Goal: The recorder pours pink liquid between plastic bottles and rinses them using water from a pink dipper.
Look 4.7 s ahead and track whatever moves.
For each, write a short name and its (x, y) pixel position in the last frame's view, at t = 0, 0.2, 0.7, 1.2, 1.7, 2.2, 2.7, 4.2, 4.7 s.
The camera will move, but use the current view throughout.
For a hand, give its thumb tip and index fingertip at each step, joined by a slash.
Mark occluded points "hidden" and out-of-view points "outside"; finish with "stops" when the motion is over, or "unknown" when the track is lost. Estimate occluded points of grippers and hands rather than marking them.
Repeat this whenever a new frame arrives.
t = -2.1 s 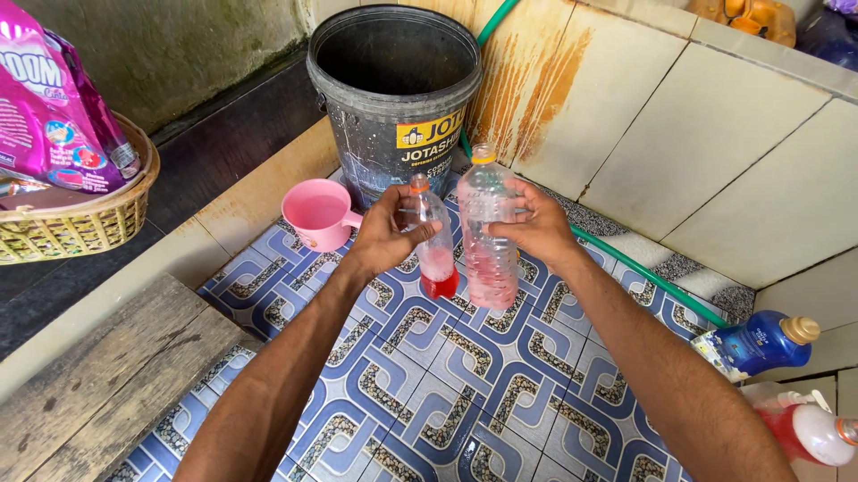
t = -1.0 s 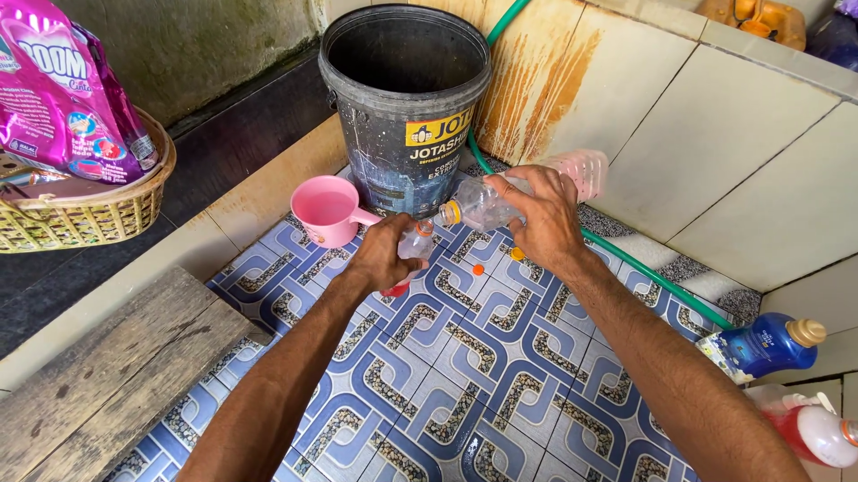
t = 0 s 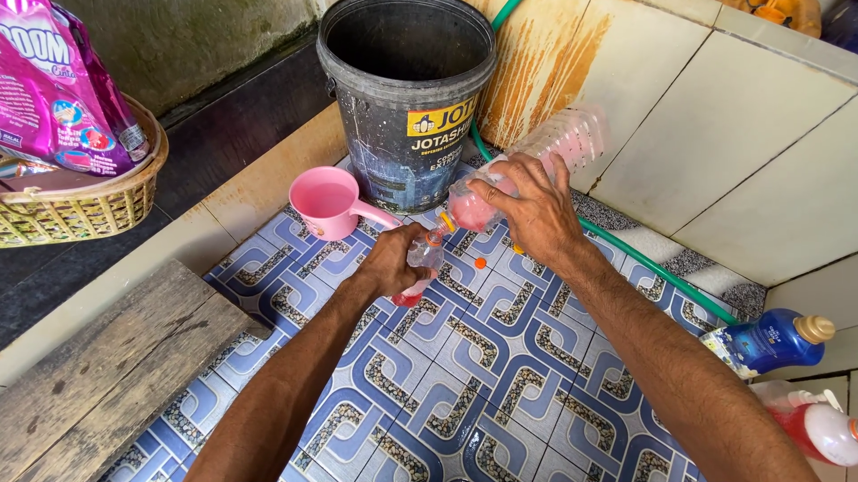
small clear plastic bottle with orange neck ring: (420, 265) (422, 265) (427, 264) (442, 219) (432, 221) (418, 248) (419, 265) (435, 243) (441, 199)
large clear ribbed plastic bottle with yellow neck ring: (530, 166) (530, 164) (529, 181) (495, 213) (498, 219) (531, 192) (533, 175) (503, 198) (500, 217)
left hand: (434, 278)/(432, 239) (435, 279)/(433, 241) (442, 272)/(434, 232) (446, 195)/(434, 168) (444, 193)/(431, 171) (439, 262)/(424, 220) (436, 277)/(427, 240) (451, 241)/(434, 202) (441, 162)/(434, 144)
right hand: (514, 224)/(475, 186) (515, 226)/(474, 185) (522, 217)/(484, 181) (498, 218)/(512, 167) (492, 221)/(510, 166) (519, 223)/(504, 173) (520, 216)/(486, 184) (508, 225)/(509, 161) (509, 215)/(518, 173)

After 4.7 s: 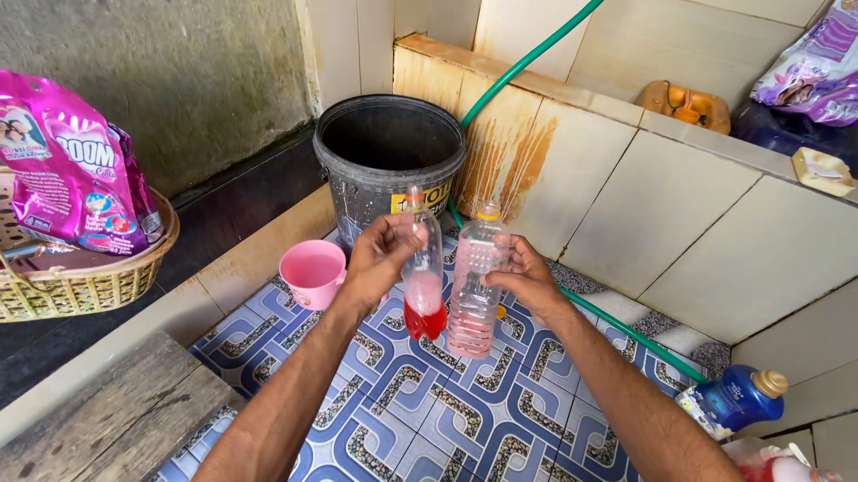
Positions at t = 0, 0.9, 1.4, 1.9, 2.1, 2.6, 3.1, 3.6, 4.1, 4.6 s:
small clear plastic bottle with orange neck ring: (422, 268) (403, 273) (408, 310) (408, 333) (409, 334) (410, 334) (414, 334) (420, 321) (425, 275) (418, 271)
large clear ribbed plastic bottle with yellow neck ring: (477, 283) (483, 268) (509, 253) (510, 247) (509, 244) (507, 238) (508, 235) (505, 257) (484, 276) (480, 277)
left hand: (421, 237)/(415, 221) (427, 279)/(403, 234) (427, 322)/(418, 279) (427, 345)/(421, 303) (430, 346)/(423, 304) (431, 349)/(423, 304) (432, 348)/(427, 306) (439, 330)/(430, 290) (442, 271)/(423, 229) (435, 259)/(415, 227)
right hand: (485, 281)/(491, 243) (472, 277)/(494, 229) (495, 285)/(481, 243) (499, 285)/(469, 257) (499, 282)/(467, 257) (492, 277)/(462, 258) (495, 277)/(461, 260) (499, 282)/(475, 248) (496, 263)/(507, 236) (483, 270)/(493, 231)

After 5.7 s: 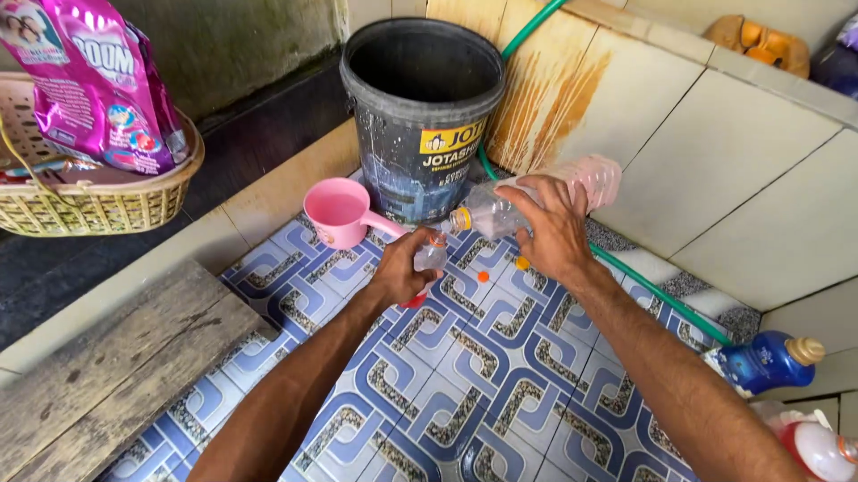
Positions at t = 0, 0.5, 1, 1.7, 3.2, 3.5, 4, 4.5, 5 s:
small clear plastic bottle with orange neck ring: (425, 268) (426, 279) (431, 280) (438, 283) (441, 281) (440, 282) (440, 283) stops
large clear ribbed plastic bottle with yellow neck ring: (539, 198) (538, 193) (537, 188) (540, 183) (547, 173) (549, 172) (549, 173) (545, 171) (540, 174)
left hand: (440, 275)/(438, 239) (443, 287)/(442, 248) (448, 291)/(447, 250) (453, 292)/(454, 250) (459, 290)/(455, 249) (460, 290)/(456, 251) (458, 291)/(456, 252) (454, 292)/(452, 254) (453, 297)/(450, 257)
right hand: (525, 233)/(502, 190) (525, 239)/(489, 206) (520, 240)/(485, 210) (523, 240)/(487, 210) (524, 230)/(487, 210) (524, 230)/(487, 209) (522, 229)/(485, 211) (512, 230)/(481, 214) (508, 232)/(476, 221)

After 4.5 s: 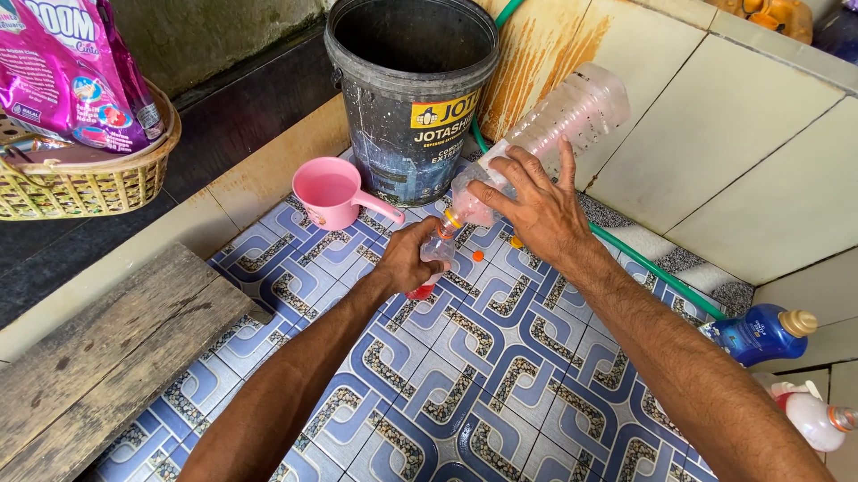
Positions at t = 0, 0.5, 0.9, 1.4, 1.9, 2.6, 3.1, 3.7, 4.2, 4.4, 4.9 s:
small clear plastic bottle with orange neck ring: (432, 261) (427, 264) (425, 265) (425, 265) (423, 266) (424, 266) (425, 266) (425, 265) (425, 264) (425, 264) (416, 247)
large clear ribbed plastic bottle with yellow neck ring: (539, 143) (534, 147) (528, 144) (525, 144) (523, 146) (523, 146) (523, 146) (527, 148) (527, 146) (528, 146) (499, 218)
left hand: (447, 269)/(445, 231) (445, 274)/(443, 234) (442, 274)/(440, 234) (442, 275)/(440, 233) (440, 276)/(439, 236) (440, 276)/(439, 234) (440, 276)/(439, 234) (440, 274)/(441, 233) (440, 275)/(441, 231) (440, 274)/(441, 231) (430, 253)/(426, 211)
right hand: (505, 205)/(473, 189) (501, 207)/(468, 196) (486, 210)/(459, 198) (481, 214)/(454, 201) (481, 214)/(452, 201) (479, 215)/(452, 203) (480, 215)/(452, 203) (485, 214)/(455, 200) (481, 215)/(454, 200) (486, 214)/(456, 200) (498, 245)/(493, 186)

